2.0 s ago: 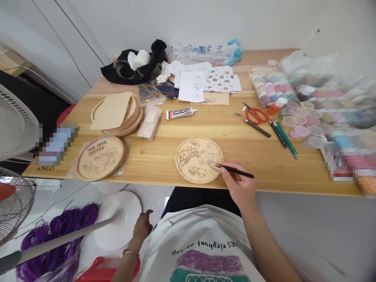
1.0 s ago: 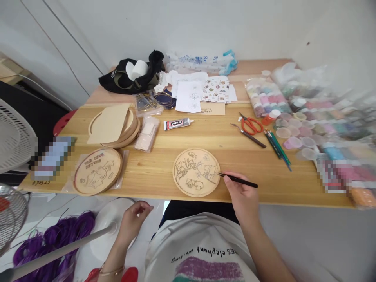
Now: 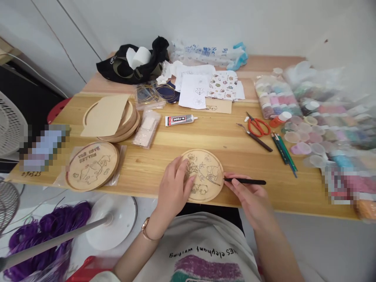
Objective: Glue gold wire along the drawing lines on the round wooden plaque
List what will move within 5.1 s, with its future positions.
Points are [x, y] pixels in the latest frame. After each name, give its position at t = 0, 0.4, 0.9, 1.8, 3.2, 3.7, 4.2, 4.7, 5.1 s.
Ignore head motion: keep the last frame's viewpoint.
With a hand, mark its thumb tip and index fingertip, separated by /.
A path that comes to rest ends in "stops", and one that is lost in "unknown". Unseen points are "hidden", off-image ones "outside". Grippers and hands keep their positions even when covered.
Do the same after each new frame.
round wooden plaque with panda drawing: [201, 175] [201, 192] stops
black tweezers: [246, 181] [240, 178] [227, 181] [223, 181] [224, 184] [224, 184] [223, 183] [223, 187] [224, 189]
left hand: [193, 177]/[188, 161] [203, 198]/[200, 178] [208, 225]/[207, 192] [209, 224]/[207, 191] [208, 218]/[206, 191] stops
right hand: [234, 179]/[230, 178] [226, 177]/[224, 176] [216, 184]/[210, 185] [212, 186]/[209, 189] [213, 186]/[210, 190] stops

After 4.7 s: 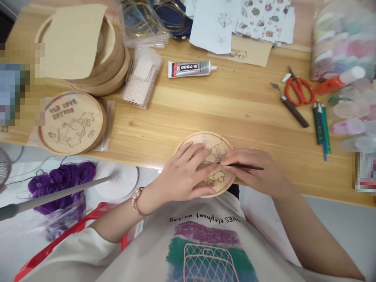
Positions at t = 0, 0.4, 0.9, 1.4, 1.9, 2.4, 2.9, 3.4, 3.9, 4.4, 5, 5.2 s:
round wooden plaque with panda drawing: [206, 164] [206, 165] [206, 165] [208, 166] [210, 165] [210, 164] [209, 165] [210, 164] [209, 164] [209, 165] [210, 168] [212, 170]
black tweezers: [242, 166] [243, 168] [261, 170] [261, 171] [248, 162] [245, 160] [244, 160] [244, 160] [244, 162] [245, 163] [263, 166] [257, 164]
right hand: [227, 166]/[221, 169] [226, 166]/[221, 169] [239, 167]/[235, 166] [240, 166]/[238, 164] [230, 161]/[224, 160] [229, 160]/[222, 159] [228, 160]/[222, 160] [228, 160]/[222, 161] [228, 161]/[222, 161] [228, 160]/[223, 163] [240, 162]/[238, 160] [237, 162]/[235, 161]

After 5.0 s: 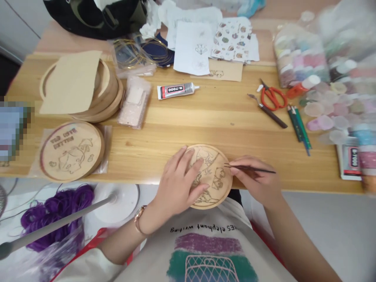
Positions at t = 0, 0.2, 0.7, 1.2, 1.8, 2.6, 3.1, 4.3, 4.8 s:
black tweezers: [250, 168] [246, 168] [236, 164] [232, 162] [231, 161] [231, 158] [237, 172] [232, 170] [232, 171]
left hand: [207, 185]/[203, 162] [205, 188]/[203, 163] [207, 198]/[209, 169] [206, 197]/[209, 169] [207, 196]/[208, 169] [206, 195]/[209, 168] [202, 185]/[206, 163] [206, 193]/[207, 173] [206, 194]/[207, 173]
right hand: [231, 167]/[229, 166] [228, 168]/[226, 167] [221, 165]/[215, 165] [218, 164]/[213, 166] [217, 165]/[213, 166] [219, 163]/[215, 165] [221, 173]/[218, 173] [219, 170]/[215, 172] [219, 171]/[215, 173]

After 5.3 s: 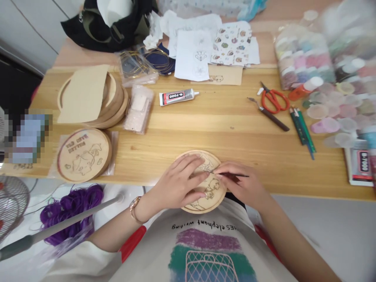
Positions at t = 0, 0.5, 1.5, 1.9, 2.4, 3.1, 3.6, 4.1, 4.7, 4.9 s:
black tweezers: [230, 174] [239, 173] [232, 172] [230, 171] [228, 172] [235, 171] [242, 173] [234, 173] stops
right hand: [218, 174]/[214, 176] [226, 175]/[220, 175] [221, 173]/[214, 177] [220, 173]/[213, 178] [219, 172]/[212, 180] [225, 173]/[217, 177] [226, 174]/[221, 173] [221, 174]/[216, 174] stops

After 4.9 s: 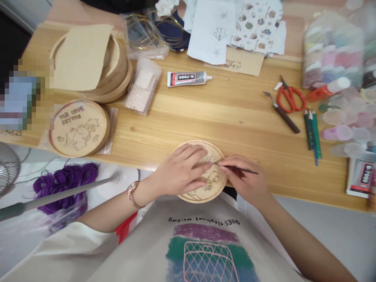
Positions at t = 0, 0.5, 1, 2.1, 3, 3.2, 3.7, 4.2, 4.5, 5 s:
black tweezers: [237, 168] [238, 168] [240, 168] [237, 161] [238, 156] [236, 158] [236, 160] [231, 158] [226, 159] [232, 159]

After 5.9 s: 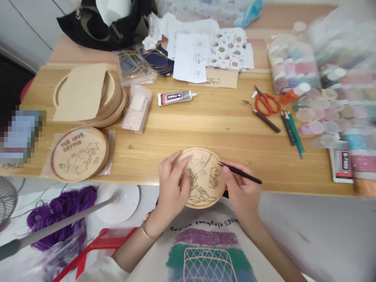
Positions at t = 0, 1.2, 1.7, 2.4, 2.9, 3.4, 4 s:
black tweezers: [241, 173] [227, 175] [230, 179] [222, 178] stops
left hand: [186, 172]/[190, 159] [200, 189]/[201, 170] [199, 188]/[201, 169] [200, 191]/[202, 172] [200, 190]/[205, 173] [202, 193]/[203, 174] [202, 193]/[203, 173]
right hand: [224, 168]/[224, 164] [213, 172]/[210, 170] [215, 174]/[211, 171] [210, 174]/[205, 171] stops

